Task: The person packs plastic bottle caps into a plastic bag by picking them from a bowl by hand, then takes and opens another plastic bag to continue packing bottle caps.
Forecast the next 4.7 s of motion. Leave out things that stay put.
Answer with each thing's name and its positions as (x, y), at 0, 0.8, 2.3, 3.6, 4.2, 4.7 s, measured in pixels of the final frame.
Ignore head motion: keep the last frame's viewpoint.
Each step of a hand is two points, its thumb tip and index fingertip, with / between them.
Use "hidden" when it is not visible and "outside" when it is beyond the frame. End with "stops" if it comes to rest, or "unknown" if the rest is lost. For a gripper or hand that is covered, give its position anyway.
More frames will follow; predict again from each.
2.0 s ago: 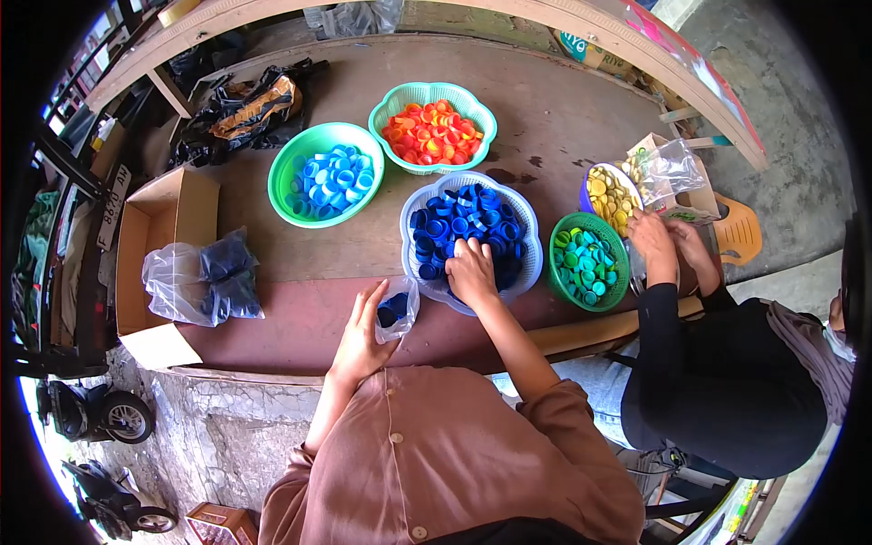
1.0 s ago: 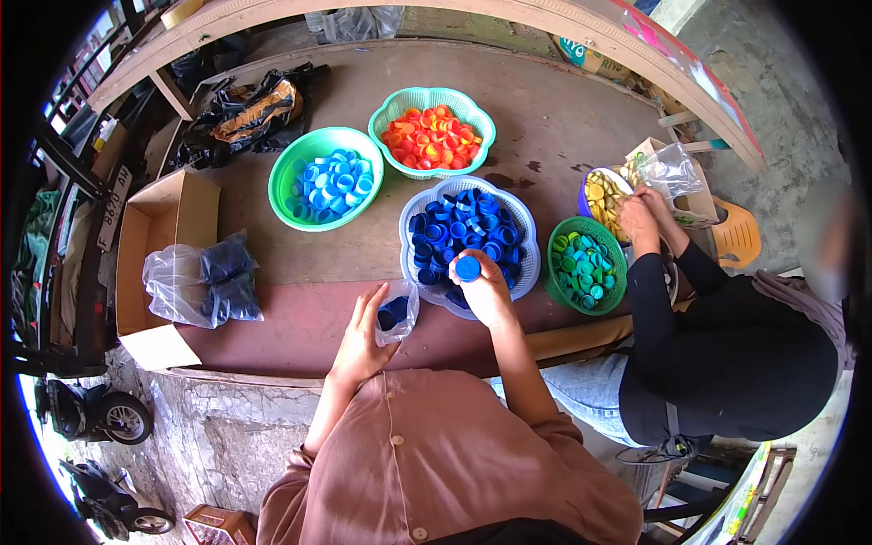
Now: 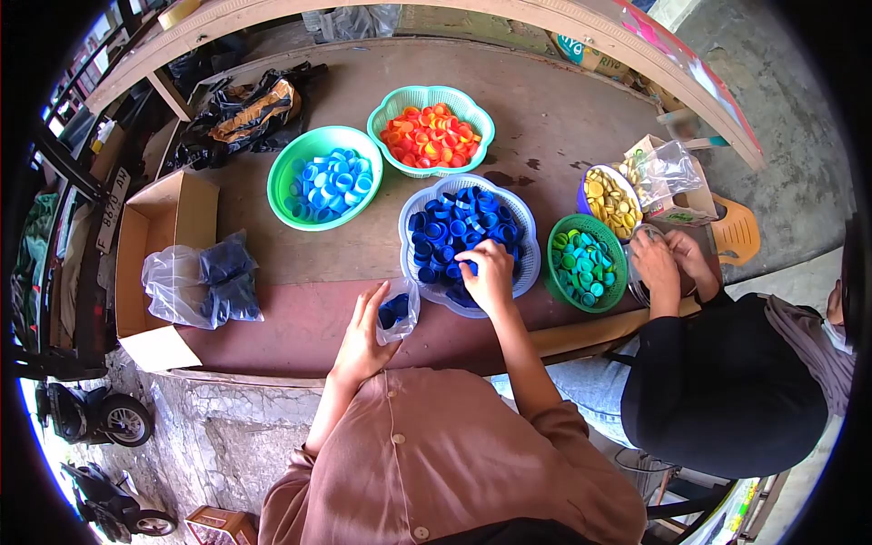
right hand: (463, 264)/(461, 258) (463, 266)/(463, 269) (446, 250)/(444, 259) (460, 275)/(463, 269) (456, 279)/(451, 267) (432, 280)/(442, 270)

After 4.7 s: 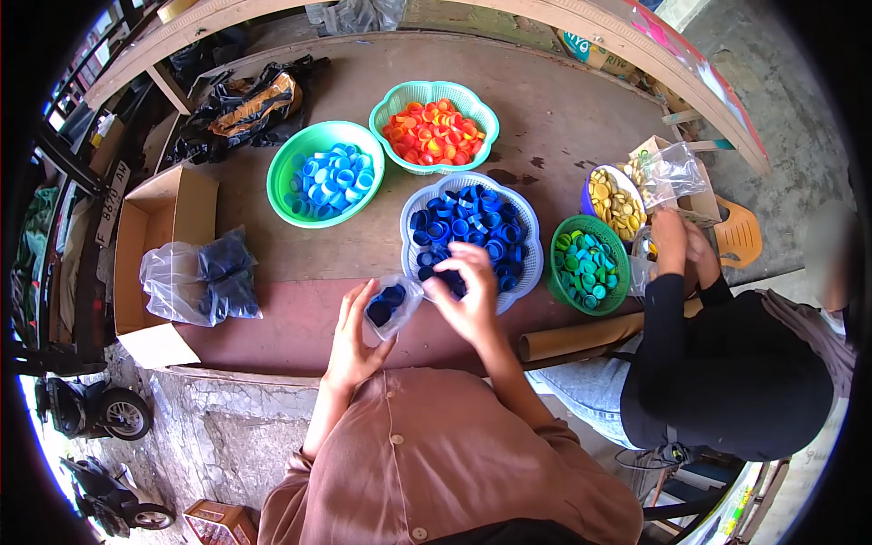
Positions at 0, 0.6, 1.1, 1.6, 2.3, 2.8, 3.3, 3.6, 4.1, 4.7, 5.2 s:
dark blue bottle cap: hidden hidden (440, 252) (398, 298) hidden hidden hidden hidden hidden hidden hidden
dark blue bottle cap: hidden hidden hidden hidden hidden (476, 262) (387, 314) hidden hidden hidden hidden
dark blue bottle cap: hidden hidden hidden hidden hidden hidden hidden hidden hidden (464, 265) (396, 311)
right hand: (433, 282)/(444, 271) (452, 262)/(449, 255) (443, 260)/(447, 251) (412, 311)/(411, 298) (468, 281)/(466, 273) (485, 267)/(474, 267) (395, 329)/(395, 319) (476, 270)/(474, 264) (470, 285)/(465, 278) (476, 266)/(468, 270) (415, 318)/(414, 302)

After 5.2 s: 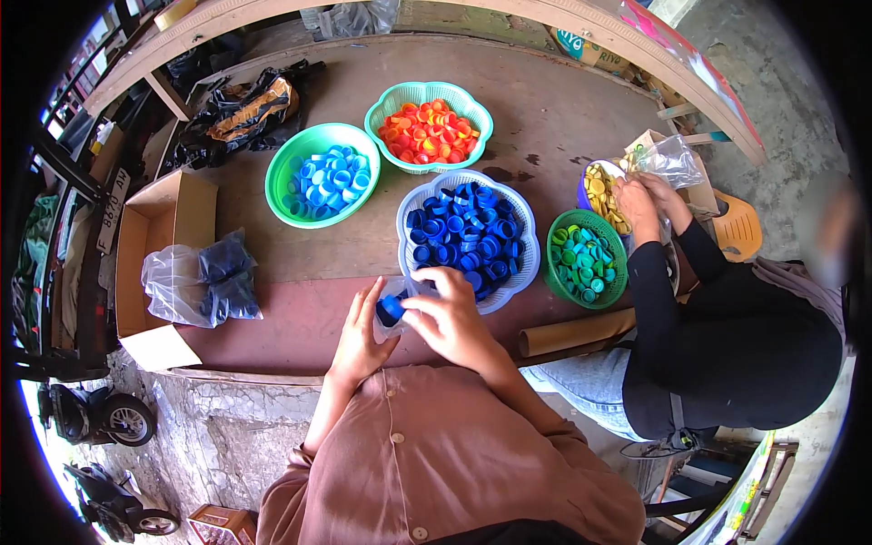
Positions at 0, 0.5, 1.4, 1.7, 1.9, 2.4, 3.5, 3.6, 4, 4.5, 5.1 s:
dark blue bottle cap: hidden hidden (467, 244) (471, 241) (467, 251) (387, 304) hidden hidden hidden hidden hidden
dark blue bottle cap: hidden hidden hidden hidden hidden hidden hidden hidden hidden (448, 267) (386, 309)
right hand: (411, 313)/(410, 296) (441, 282)/(440, 279) (483, 250)/(469, 245) (477, 246)/(479, 234) (462, 262)/(480, 233) (388, 334)/(393, 315) (463, 283)/(459, 281) (459, 285)/(455, 286) (459, 278)/(461, 279) (461, 265)/(454, 266) (396, 321)/(393, 314)

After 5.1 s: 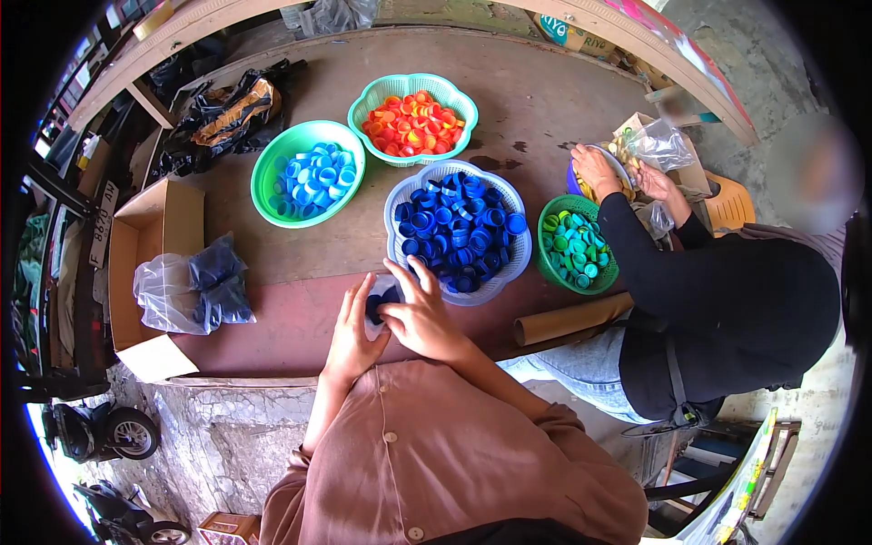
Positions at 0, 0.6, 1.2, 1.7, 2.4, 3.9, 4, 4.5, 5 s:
dark blue bottle cap: hidden hidden (465, 276) (468, 277) (390, 298) hidden hidden hidden hidden
right hand: (388, 316)/(385, 310) (462, 283)/(465, 275) (463, 276)/(460, 260) (469, 274)/(473, 268) (401, 310)/(406, 302) (405, 305)/(406, 301) (395, 315)/(394, 307) (483, 281)/(485, 277) (480, 260)/(473, 270)

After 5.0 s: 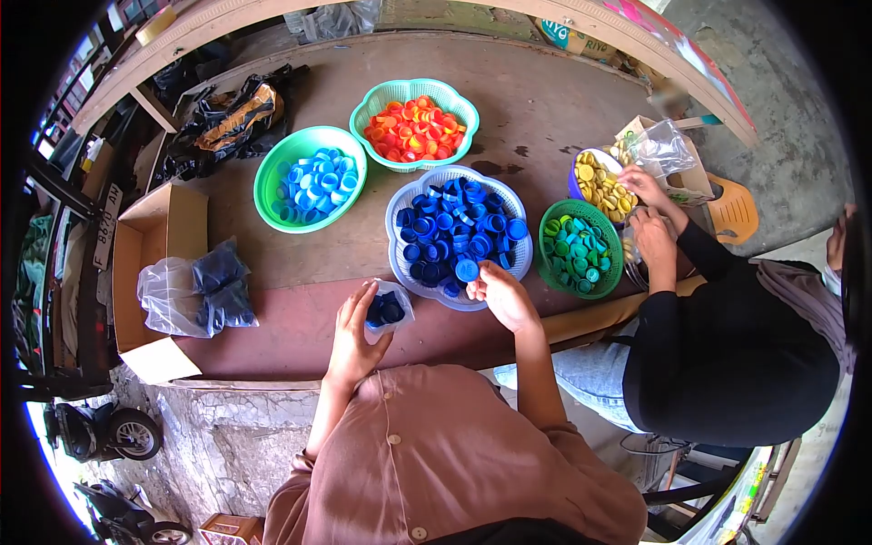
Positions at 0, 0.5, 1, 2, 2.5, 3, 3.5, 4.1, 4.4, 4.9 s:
clear plastic bag of dark blue caps: (387, 308) (380, 306) (379, 307) (377, 311) (379, 310) (362, 318) (351, 339) (347, 372) (331, 385) (306, 399)
dark blue bottle cap: (466, 270) (383, 303) hidden hidden hidden hidden hidden hidden hidden hidden
dark blue bottle cap: hidden hidden (468, 277) (381, 305) hidden hidden hidden hidden hidden hidden
right hand: (480, 266)/(473, 275) (392, 313)/(396, 310) (479, 279)/(469, 271) (394, 316)/(393, 296) (392, 308)/(393, 291) (378, 296)/(374, 275) (364, 309)/(358, 294) (345, 347)/(335, 330) (316, 370)/(309, 350) (320, 377)/(326, 376)

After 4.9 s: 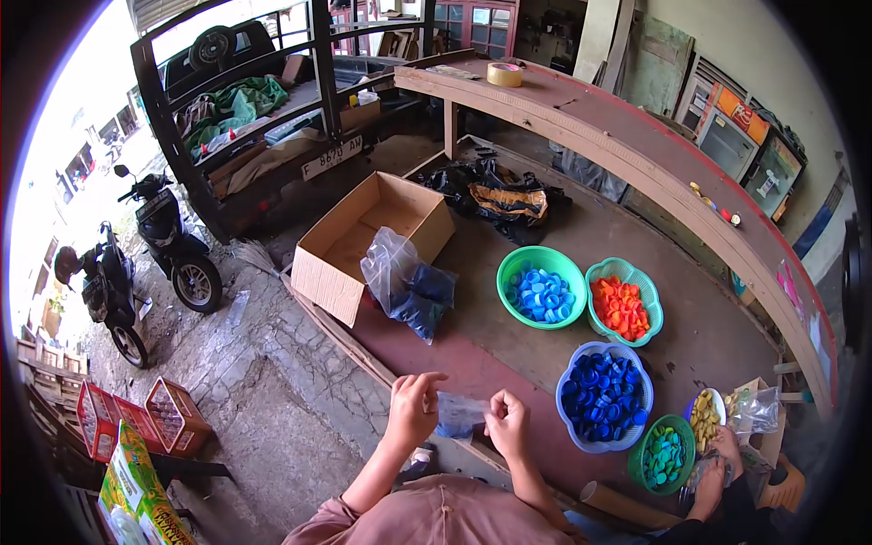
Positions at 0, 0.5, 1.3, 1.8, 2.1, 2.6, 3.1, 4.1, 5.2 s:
clear plastic bag of dark blue caps: (458, 414) (474, 423) (469, 455) (472, 429) (453, 402) (396, 301) (410, 293) stops
left hand: (441, 403)/(444, 376) (468, 433)/(466, 418) (482, 461)/(480, 449) (480, 435)/(476, 429) (450, 390)/(449, 392) (391, 291)/(390, 293) (405, 294)/(379, 289) (574, 400)/(571, 375) (589, 406)/(588, 380)
right hand: (482, 409)/(491, 412) (524, 395)/(538, 378) (557, 404)/(572, 375) (521, 423)/(545, 364) (585, 403)/(611, 376) (596, 427)/(610, 412) (599, 408)/(614, 394) (820, 361)/(822, 362) (819, 354)/(822, 353)

